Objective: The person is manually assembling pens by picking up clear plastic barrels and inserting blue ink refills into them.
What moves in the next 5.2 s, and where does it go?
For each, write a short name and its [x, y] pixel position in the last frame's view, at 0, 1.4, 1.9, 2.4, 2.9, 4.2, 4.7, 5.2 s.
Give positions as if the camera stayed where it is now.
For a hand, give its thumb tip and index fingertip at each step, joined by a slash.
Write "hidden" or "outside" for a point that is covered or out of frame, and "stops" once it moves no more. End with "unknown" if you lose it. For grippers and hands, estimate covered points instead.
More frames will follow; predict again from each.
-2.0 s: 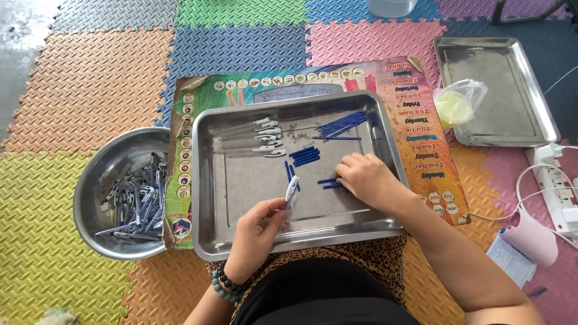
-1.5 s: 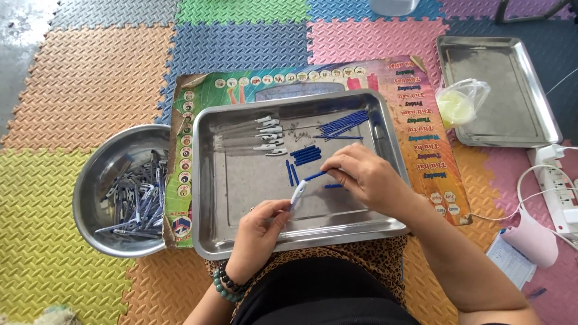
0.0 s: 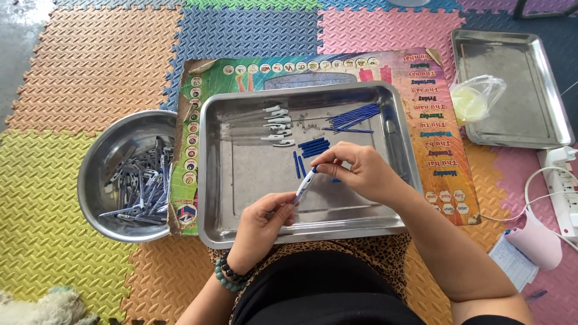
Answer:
clear pen barrel with white clip: [270, 144] [270, 144] [270, 147] [289, 164] [304, 187] [295, 189] [297, 190] [302, 194]
thin blue ink refill: [350, 131] [350, 131] [350, 131] [350, 131] [350, 131] [335, 157] [336, 163] [338, 157]
small metal spring: hidden hidden [335, 148] [345, 152] [325, 170] hidden hidden hidden
left hand: [292, 207]/[298, 196] [230, 146]/[235, 135] [250, 154]/[251, 152] [278, 180]/[284, 172] [296, 204]/[300, 193] [291, 208]/[294, 194] [292, 208]/[295, 197] [295, 209]/[299, 200]
right hand: [319, 168]/[312, 166] [321, 137]/[325, 132] [340, 151]/[338, 150] [351, 157]/[349, 154] [333, 175]/[331, 165] [349, 161]/[347, 155] [355, 162]/[353, 154] [337, 151]/[328, 149]

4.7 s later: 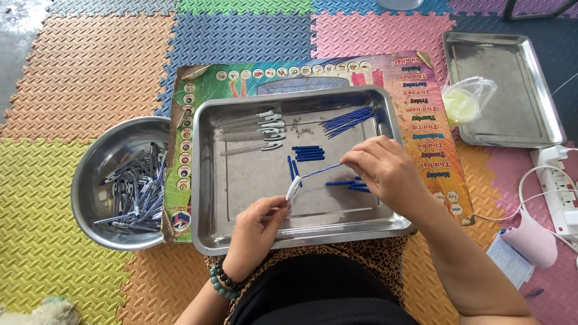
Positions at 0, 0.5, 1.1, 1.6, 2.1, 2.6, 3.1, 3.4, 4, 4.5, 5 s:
short blue pen plunger: [339, 183] [339, 183] [329, 175] [316, 180] [310, 173] [310, 176] [311, 173] [309, 173] [307, 170] [308, 172] [314, 171]
right hand: [347, 165]/[345, 158] [329, 155]/[320, 154] [334, 181]/[334, 175] [322, 182]/[318, 175] [317, 169]/[313, 161] [315, 172]/[315, 166] [317, 170]/[316, 163] [316, 170]/[313, 164] [313, 170]/[311, 160] [315, 170]/[314, 159] [321, 168]/[319, 161]

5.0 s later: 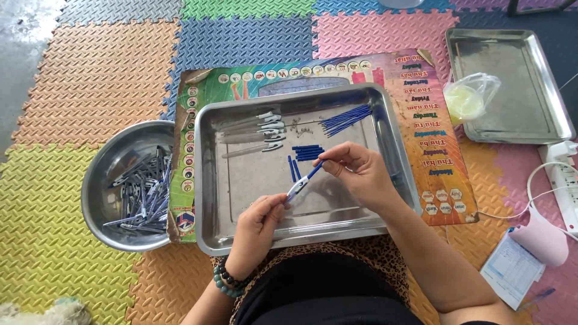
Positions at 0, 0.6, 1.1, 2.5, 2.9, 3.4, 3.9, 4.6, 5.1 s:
clear pen barrel with white clip: [293, 192] [290, 192] [291, 193] [296, 196] [145, 168] hidden hidden hidden hidden
clear pen barrel with white clip: [258, 150] [258, 150] [258, 150] [258, 150] [258, 150] [259, 149] [280, 158] [292, 175] [298, 181]
small metal spring: hidden hidden hidden hidden hidden [312, 140] [318, 147] [315, 142] [314, 159]
left hand: [280, 208]/[288, 196] [280, 207]/[286, 195] [281, 208]/[286, 196] [285, 207]/[291, 200] [151, 187]/[145, 177] [249, 162]/[252, 155] [276, 178]/[278, 165] [289, 195]/[290, 177] [289, 197]/[294, 181]
right hand: [322, 166]/[320, 159] [327, 159]/[331, 154] [321, 167]/[324, 163] [315, 184]/[308, 179] [329, 137]/[330, 135] [318, 141]/[323, 137] [323, 139]/[315, 129] [319, 147]/[315, 139] [320, 156]/[316, 152]

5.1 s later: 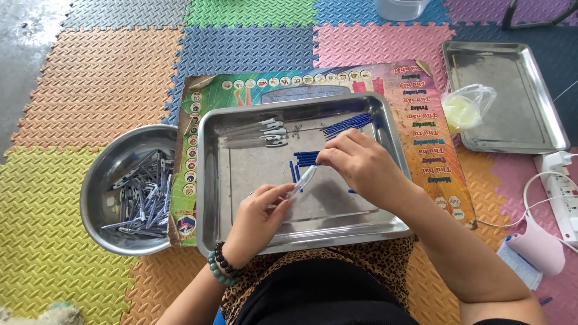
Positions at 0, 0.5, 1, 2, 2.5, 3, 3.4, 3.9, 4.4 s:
clear pen barrel with white clip: [300, 185] [301, 187] [286, 191] [291, 193] [291, 197] [292, 196] [299, 200] stops
thin blue ink refill: hidden hidden [344, 135] [319, 171] hidden hidden hidden hidden hidden
short blue pen plunger: [368, 182] [368, 182] [368, 182] hidden hidden [356, 177] [320, 183] [319, 178] [318, 177]
left hand: [291, 202]/[295, 186] [290, 203]/[295, 187] [282, 213]/[286, 194] [282, 214]/[290, 194] [282, 214]/[291, 196] [283, 215]/[289, 196] [287, 216]/[298, 199] stops
right hand: [322, 161]/[318, 157] [320, 165]/[313, 162] [363, 127]/[360, 132] [338, 166]/[332, 161] [316, 178]/[300, 165] [359, 178]/[362, 177] [326, 186]/[320, 178] [325, 172]/[319, 160] [325, 174]/[327, 170]

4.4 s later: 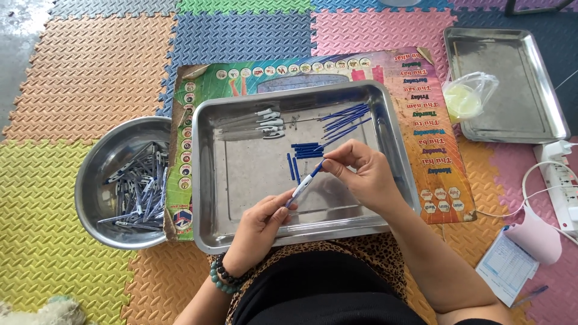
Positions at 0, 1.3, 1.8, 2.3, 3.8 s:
clear pen barrel with white clip: [298, 191] [157, 165] hidden hidden hidden
clear pen barrel with white clip: hidden hidden [257, 129] [258, 135] [300, 194]
left hand: [285, 209]/[295, 191] [170, 194]/[162, 172] [238, 135]/[248, 125] [245, 148]/[249, 142] [295, 208]/[297, 198]
right hand: [324, 166]/[326, 161] [323, 158]/[320, 153] [310, 178]/[312, 173] [324, 182]/[323, 177] [314, 184]/[304, 174]

